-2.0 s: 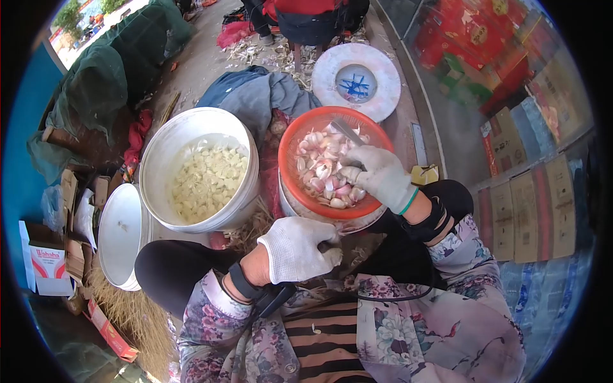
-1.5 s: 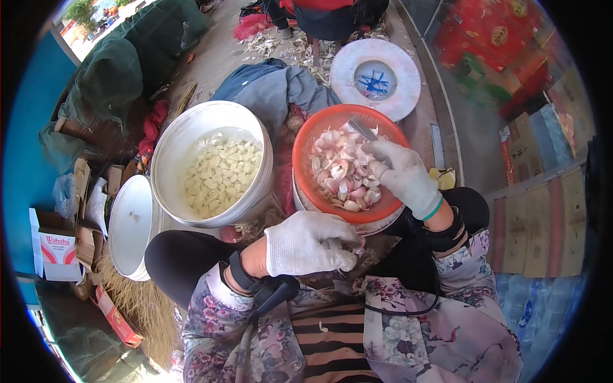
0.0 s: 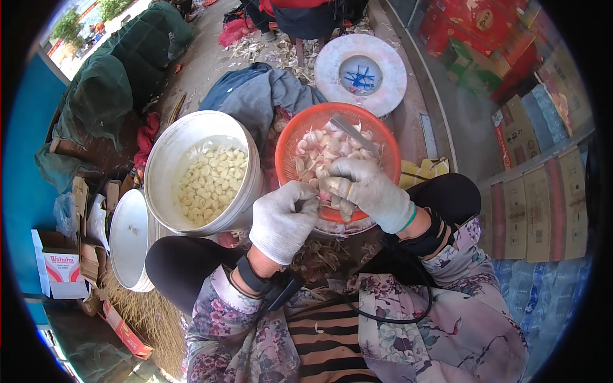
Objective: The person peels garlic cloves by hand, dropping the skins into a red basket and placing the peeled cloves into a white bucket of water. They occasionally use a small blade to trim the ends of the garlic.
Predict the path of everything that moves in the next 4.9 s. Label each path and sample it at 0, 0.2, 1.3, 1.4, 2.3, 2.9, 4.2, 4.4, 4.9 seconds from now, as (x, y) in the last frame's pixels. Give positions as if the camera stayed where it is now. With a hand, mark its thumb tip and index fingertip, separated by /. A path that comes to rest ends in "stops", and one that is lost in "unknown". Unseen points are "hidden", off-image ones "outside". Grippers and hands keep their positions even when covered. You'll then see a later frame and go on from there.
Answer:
garlic clove: (318, 186) (318, 187) (317, 174) (318, 176) (316, 183) (313, 186) (365, 145) hidden hidden
left hand: (313, 202)/(313, 195) (307, 198)/(311, 194) (285, 188)/(293, 183) (288, 186)/(291, 179) (285, 184)/(288, 180) (300, 188)/(306, 194) (337, 263)/(350, 249) (324, 257)/(336, 243) (311, 225)/(312, 210)
right hand: (327, 182)/(326, 193) (327, 183)/(323, 194) (327, 180)/(316, 166) (324, 182)/(320, 168) (325, 190)/(324, 174) (326, 188)/(320, 176) (381, 126)/(353, 123) (360, 149)/(348, 148) (339, 173)/(335, 159)

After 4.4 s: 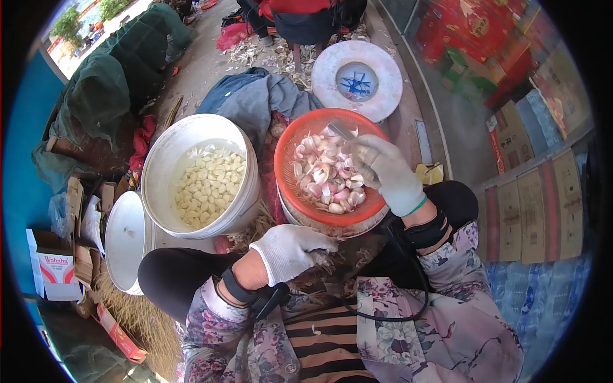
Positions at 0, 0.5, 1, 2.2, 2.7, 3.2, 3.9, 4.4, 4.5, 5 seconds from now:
garlic clove: hidden hidden (326, 184) (320, 186) (310, 179) (313, 184) (319, 189) (313, 193) (313, 190) (316, 188)
left hand: (323, 259)/(334, 245) (311, 228)/(311, 212) (308, 196)/(310, 175) (308, 198)/(309, 191) (296, 187)/(300, 187) (304, 195)/(308, 192) (312, 198)/(310, 184) (302, 196)/(303, 190) (291, 188)/(294, 187) (301, 187)/(307, 192)
right hand: (358, 154)/(346, 153) (337, 177)/(333, 163) (333, 183)/(322, 177) (327, 187)/(321, 193) (331, 178)/(318, 165) (319, 191)/(308, 178) (328, 197)/(324, 185) (321, 198)/(320, 188) (323, 197)/(324, 182) (322, 199)/(320, 181)

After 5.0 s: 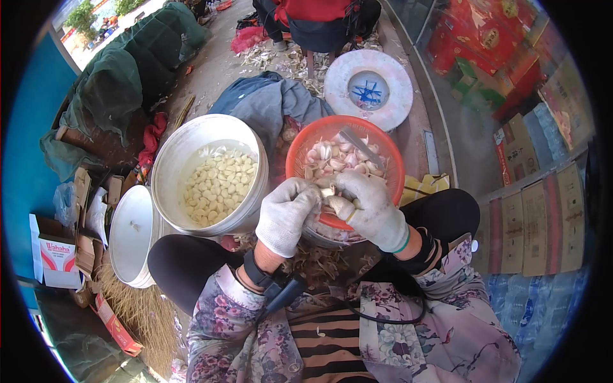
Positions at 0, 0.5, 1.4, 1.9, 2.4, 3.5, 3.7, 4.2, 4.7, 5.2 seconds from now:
garlic clove: (327, 191) (326, 196) (341, 178) (376, 173) hidden hidden hidden hidden hidden hidden
left hand: (311, 190)/(317, 194) (311, 191)/(317, 196) (322, 208)/(331, 213) (321, 266)/(337, 252) (326, 246)/(328, 236) (313, 182)/(312, 175) (310, 184)/(306, 178) (303, 184)/(306, 181) (290, 176)/(299, 178) (290, 178)/(298, 178)
right hand: (331, 202)/(331, 185) (335, 198)/(326, 188) (352, 169)/(340, 182) (374, 149)/(355, 151) (323, 174)/(315, 162) (326, 166)/(315, 159) (323, 171)/(315, 172) (325, 176)/(317, 177) (327, 167)/(320, 162) (318, 182)/(316, 173)

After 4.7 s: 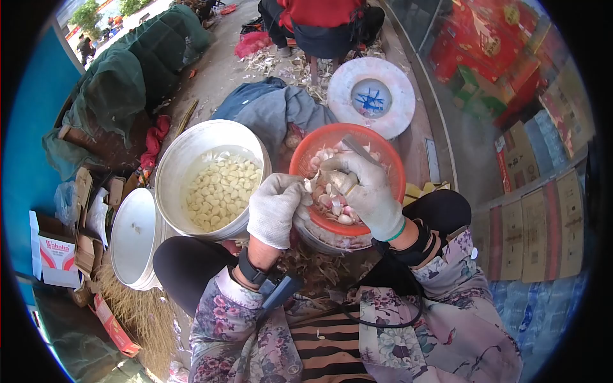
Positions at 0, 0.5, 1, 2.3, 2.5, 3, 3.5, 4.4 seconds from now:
garlic clove: (312, 183) (316, 184) (318, 186) (317, 195) (318, 191) (320, 192) (326, 198) (326, 194)
left hand: (295, 184)/(304, 186) (295, 185)/(303, 186) (298, 183)/(305, 184) (309, 194)/(311, 198) (308, 192)/(311, 195) (297, 191)/(302, 188) (316, 206)/(316, 197) (313, 194)/(315, 199)
right hand: (332, 176)/(325, 171) (323, 191)/(320, 182) (329, 194)/(323, 187) (326, 202)/(325, 193) (327, 196)/(321, 187) (327, 202)/(324, 191) (331, 207)/(332, 196) (333, 203)/(327, 189)

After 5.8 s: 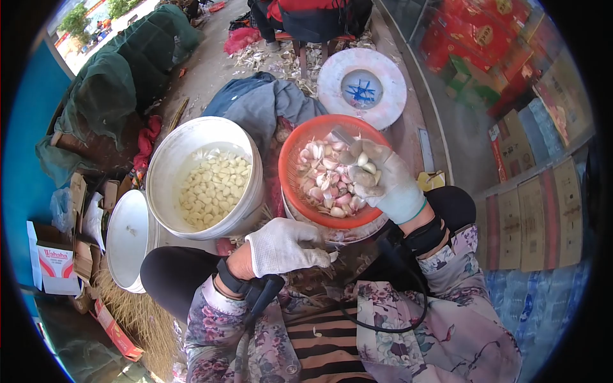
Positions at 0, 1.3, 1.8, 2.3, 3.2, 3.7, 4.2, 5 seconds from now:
left hand: (321, 256)/(319, 248) (312, 195)/(310, 183) (310, 190)/(309, 185) (307, 192)/(310, 192) (298, 190)/(301, 190) (298, 192)/(303, 191) (307, 194)/(309, 197) (313, 198)/(315, 202)
right hand: (370, 142)/(356, 151) (323, 194)/(319, 191) (322, 190)/(319, 180) (327, 182)/(314, 187) (318, 198)/(311, 185) (337, 173)/(322, 174) (327, 185)/(318, 182) (329, 195)/(324, 185)

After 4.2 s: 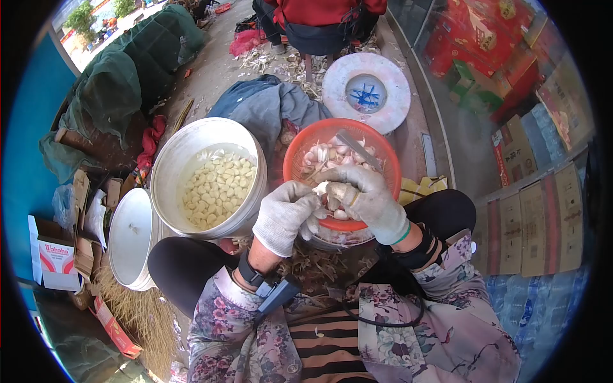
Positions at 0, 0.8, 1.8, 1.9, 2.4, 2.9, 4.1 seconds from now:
garlic clove: (321, 188) (320, 192) (324, 196) (325, 195) (325, 198) (318, 190) (337, 162)
left hand: (311, 196)/(314, 198) (317, 200)/(319, 203) (316, 205)/(321, 204) (315, 204)/(322, 203) (314, 204)/(320, 205) (304, 195)/(313, 200) (346, 263)/(344, 262)
right hand: (332, 187)/(322, 184) (333, 197)/(328, 187) (337, 195)/(327, 193) (338, 194)/(328, 193) (336, 196)/(327, 195) (337, 190)/(329, 179) (365, 141)/(333, 148)

